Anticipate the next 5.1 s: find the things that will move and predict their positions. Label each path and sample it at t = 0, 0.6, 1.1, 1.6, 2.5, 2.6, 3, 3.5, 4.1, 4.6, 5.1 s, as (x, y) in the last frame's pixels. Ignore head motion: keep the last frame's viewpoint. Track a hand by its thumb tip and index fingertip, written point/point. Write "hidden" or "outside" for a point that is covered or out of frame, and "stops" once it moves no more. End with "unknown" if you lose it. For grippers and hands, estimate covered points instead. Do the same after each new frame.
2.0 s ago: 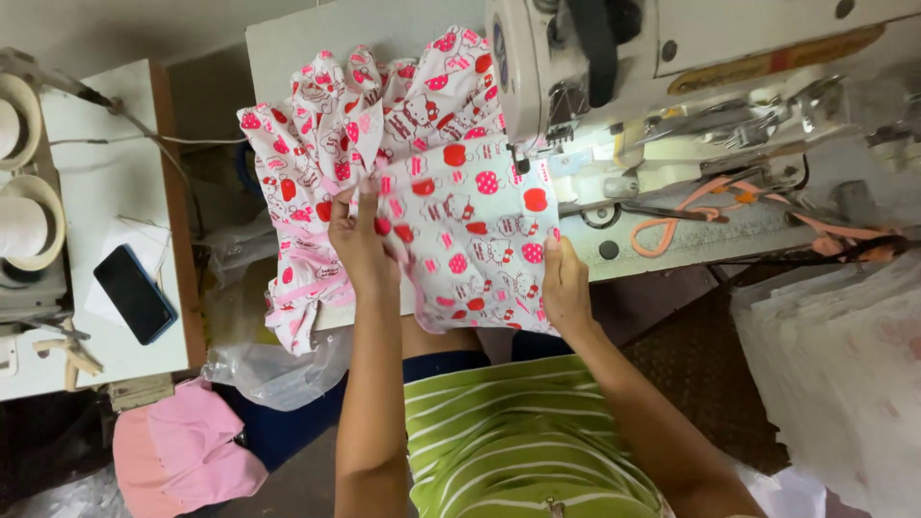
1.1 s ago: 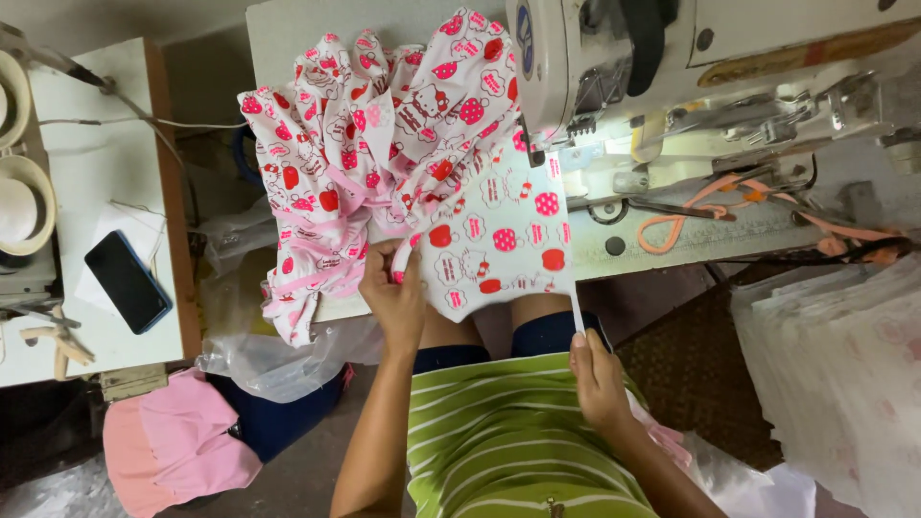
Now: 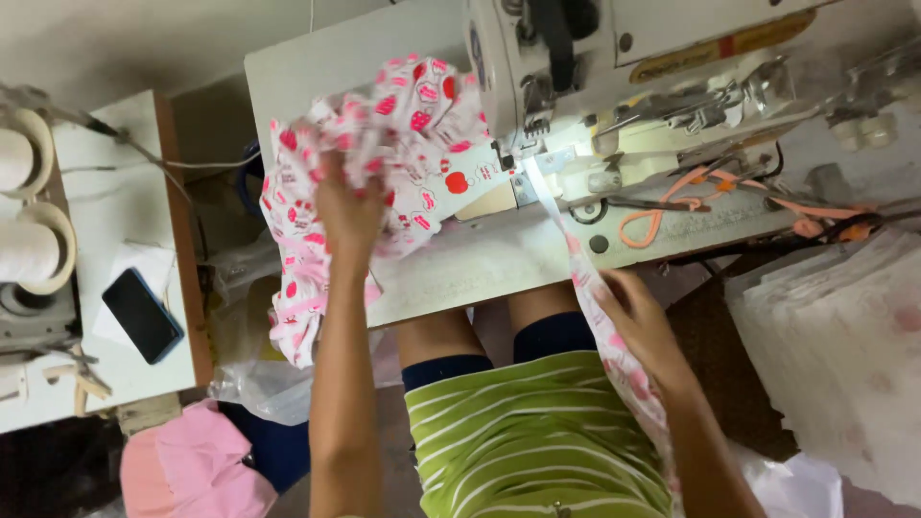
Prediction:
Hello Kitty print underwear piece: (622, 353) (541, 308) (555, 327) (527, 298) (521, 283) (518, 276) (494, 257) (472, 236) (476, 230) (466, 205) (466, 195)
left hand: (382, 169)/(351, 150) (418, 208)/(474, 236) (528, 255)/(511, 245) (446, 211)/(454, 223) (452, 183)/(442, 186) (449, 174)/(438, 177) (428, 114)/(412, 120) (388, 49)/(376, 70) (412, 256)/(412, 267) (379, 213)/(376, 216) (425, 287)/(424, 288)
right hand: (596, 286)/(598, 270) (504, 462)/(457, 425) (569, 247)/(572, 239) (572, 243)/(566, 248) (565, 266)/(568, 295) (560, 259)/(565, 287) (553, 254)/(551, 281) (548, 246)/(550, 273) (562, 251)/(553, 278) (551, 232)/(548, 261) (555, 244)/(548, 274)

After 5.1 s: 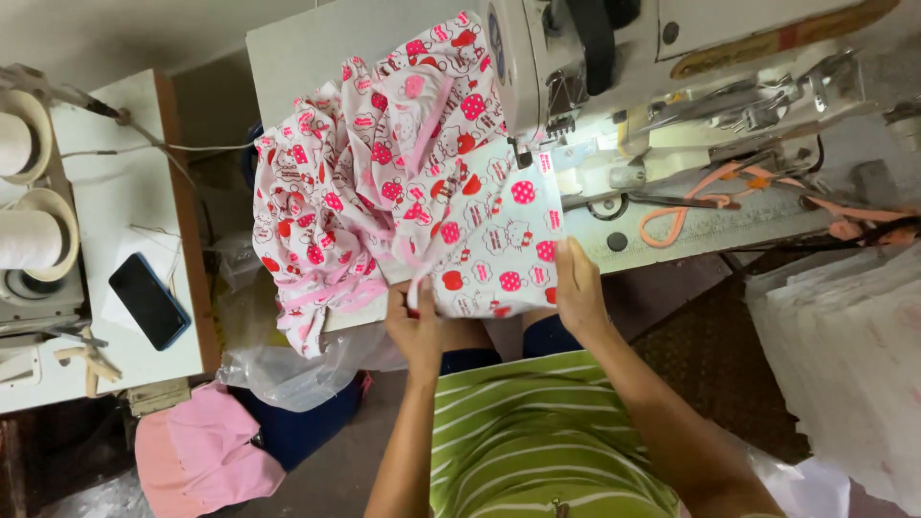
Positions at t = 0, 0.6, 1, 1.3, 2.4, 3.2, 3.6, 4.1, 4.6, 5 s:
bunch of pink and white printed garments: (305, 227) (305, 227) (305, 227) (305, 227) (320, 324) (287, 329) stops
Hello Kitty print underwear piece: (468, 194) (454, 179) (436, 147) (414, 141) (366, 185) stops
Hello Kitty print underwear piece: hidden hidden (602, 389) (588, 353) (606, 320) (614, 322) (544, 365) (531, 313) (517, 325) (522, 310)
left hand: (425, 285)/(424, 286) (393, 223)/(391, 233) (367, 161)/(364, 175) (356, 138)/(350, 149) (352, 337)/(347, 316) (257, 316)/(267, 319) (492, 279)/(502, 235) (469, 224)/(467, 220) (459, 219)/(455, 212) (464, 223)/(447, 223)
right hand: (561, 244)/(554, 275) (578, 311)/(574, 344) (557, 242)/(551, 277) (556, 198)/(545, 233) (630, 291)/(642, 326) (641, 350)/(638, 342) (714, 479)/(684, 417) (561, 243)/(560, 237) (560, 316)/(527, 324) (576, 307)/(557, 314)

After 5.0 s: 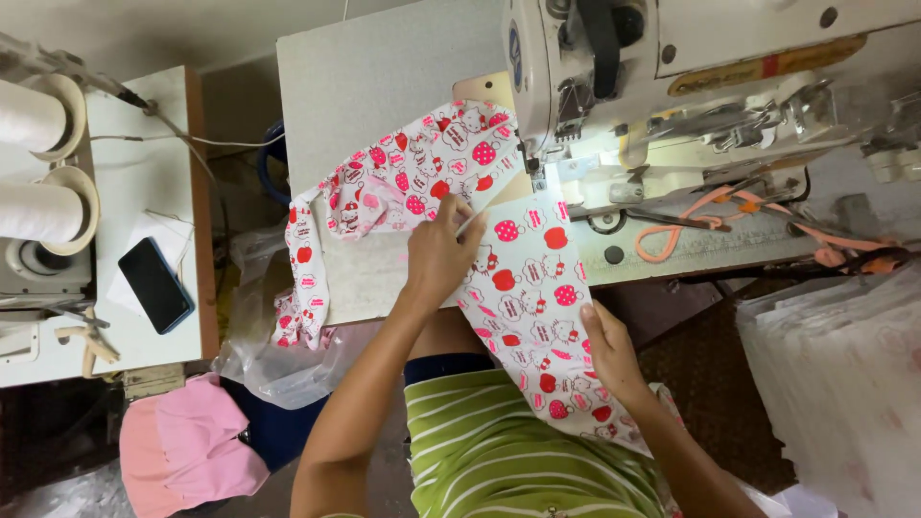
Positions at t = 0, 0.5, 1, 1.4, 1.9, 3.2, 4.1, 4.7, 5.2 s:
Hello Kitty print underwear piece: (535, 309) (518, 254) (497, 220) (492, 199) (497, 210) (481, 177) (448, 138) (434, 138) (434, 138)
Hello Kitty print underwear piece: hidden hidden hidden hidden hidden hidden (612, 367) (611, 369) (538, 303)
left hand: (487, 219)/(470, 219) (470, 159)/(454, 161) (438, 55)/(421, 68) (474, 228)/(418, 198) (448, 234)/(451, 244) (414, 230)/(414, 244) (439, 173)/(429, 168) (552, 262)/(555, 251) (494, 243)/(493, 246)
right hand: (586, 311)/(566, 318) (566, 262)/(564, 289) (558, 251)/(557, 277) (555, 216)/(546, 241) (570, 261)/(563, 286) (581, 345)/(582, 370) (585, 261)/(569, 270) (759, 484)/(748, 474) (580, 247)/(578, 238)

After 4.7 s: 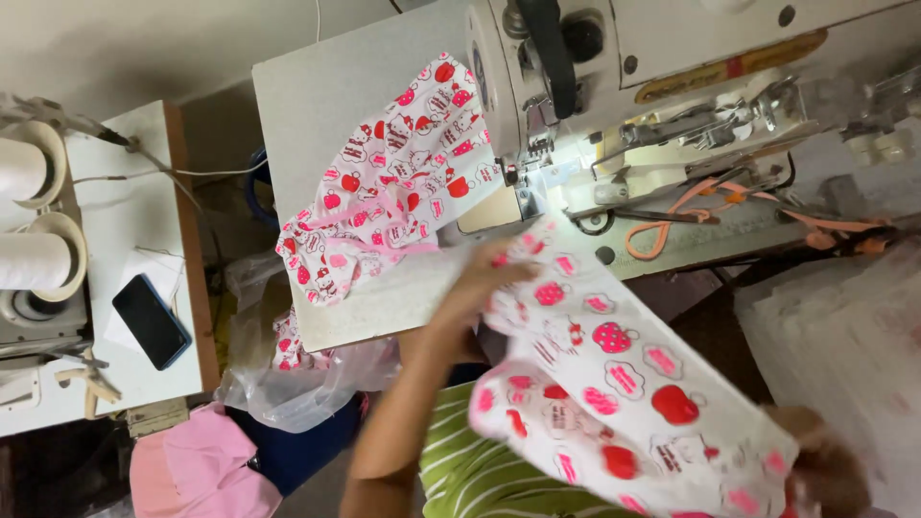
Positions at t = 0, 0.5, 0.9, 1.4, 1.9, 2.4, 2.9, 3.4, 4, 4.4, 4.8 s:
Hello Kitty print underwear piece: (604, 374) (529, 311) (529, 317) (532, 315) (523, 334) (523, 304) (502, 273) (479, 249) (476, 238) (472, 246) (467, 235)
left hand: (538, 270)/(541, 258) (480, 255)/(480, 257) (456, 209)/(450, 220) (484, 173)/(491, 194) (486, 232)/(472, 240) (477, 210)/(466, 207) (466, 157)/(449, 159) (435, 64)/(411, 74) (430, 289)/(421, 275) (394, 234)/(393, 240) (367, 200)/(365, 207)
right hand: (760, 481)/(748, 471) (566, 252)/(565, 242) (577, 240)/(568, 245) (568, 237)/(560, 243) (579, 336)/(542, 343) (573, 293)/(565, 317) (548, 255)/(549, 280) (543, 263)/(546, 289) (544, 235)/(536, 258) (559, 277)/(554, 302) (547, 249)/(542, 275)

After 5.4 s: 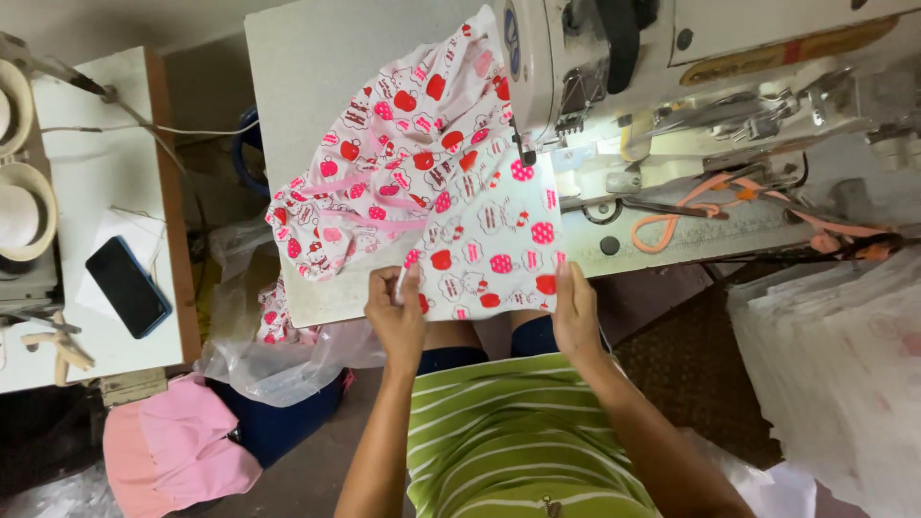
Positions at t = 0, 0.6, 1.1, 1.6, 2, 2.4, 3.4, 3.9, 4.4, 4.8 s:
Hello Kitty print underwear piece: (468, 201) (447, 162) (450, 129) (356, 189) stops
Hello Kitty print underwear piece: hidden hidden (589, 360) (603, 385) (552, 332) (546, 325) (539, 302) (525, 276) (502, 258) (489, 230)
left hand: (413, 269)/(406, 275) (388, 199)/(381, 210) (412, 138)/(394, 110) (584, 276)/(571, 218) (468, 249)/(447, 210) (515, 256)/(514, 254) (482, 229)/(468, 229) (465, 172)/(454, 174) (452, 120)/(438, 124) (418, 43)/(409, 57)
right hand: (560, 266)/(549, 292) (563, 285)/(554, 313) (564, 224)/(539, 239) (615, 439)/(598, 408) (625, 385)/(610, 363) (555, 257)/(550, 252) (587, 309)/(569, 321) (570, 266)/(573, 296) (556, 236)/(553, 264) (547, 238)/(545, 265)

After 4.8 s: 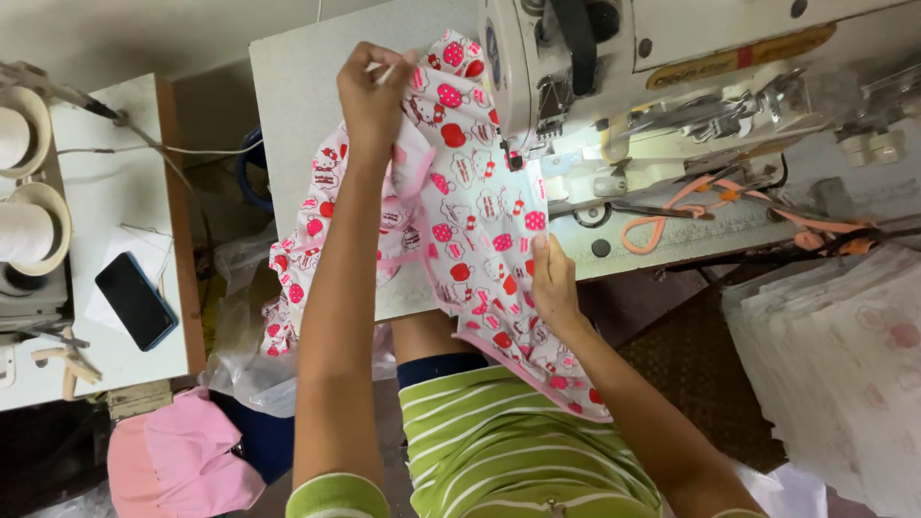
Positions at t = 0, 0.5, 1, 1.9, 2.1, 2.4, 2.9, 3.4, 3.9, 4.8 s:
Hello Kitty print underwear piece: (482, 230) (486, 229) (473, 230) (470, 223) (464, 201) (457, 180) (441, 145) (420, 133) stops
Hello Kitty print underwear piece: hidden hidden hidden hidden (659, 420) (642, 405) (578, 366) (616, 357) (563, 308) (515, 315)
left hand: (411, 58)/(402, 70) (457, 288)/(445, 271) (385, 214)/(377, 218) (411, 278)/(408, 281) (404, 255)/(399, 260) (393, 222)/(388, 225) (369, 153)/(362, 156) (393, 186)/(377, 177) (476, 241)/(469, 237) (462, 224)/(454, 213)
right hand: (540, 239)/(539, 265) (549, 224)/(536, 245) (558, 269)/(552, 297) (558, 276)/(550, 302) (568, 305)/(559, 338) (555, 293)/(552, 325) (540, 218)/(532, 248) (650, 359)/(630, 358) (688, 389)/(654, 355) (578, 335)/(556, 338)

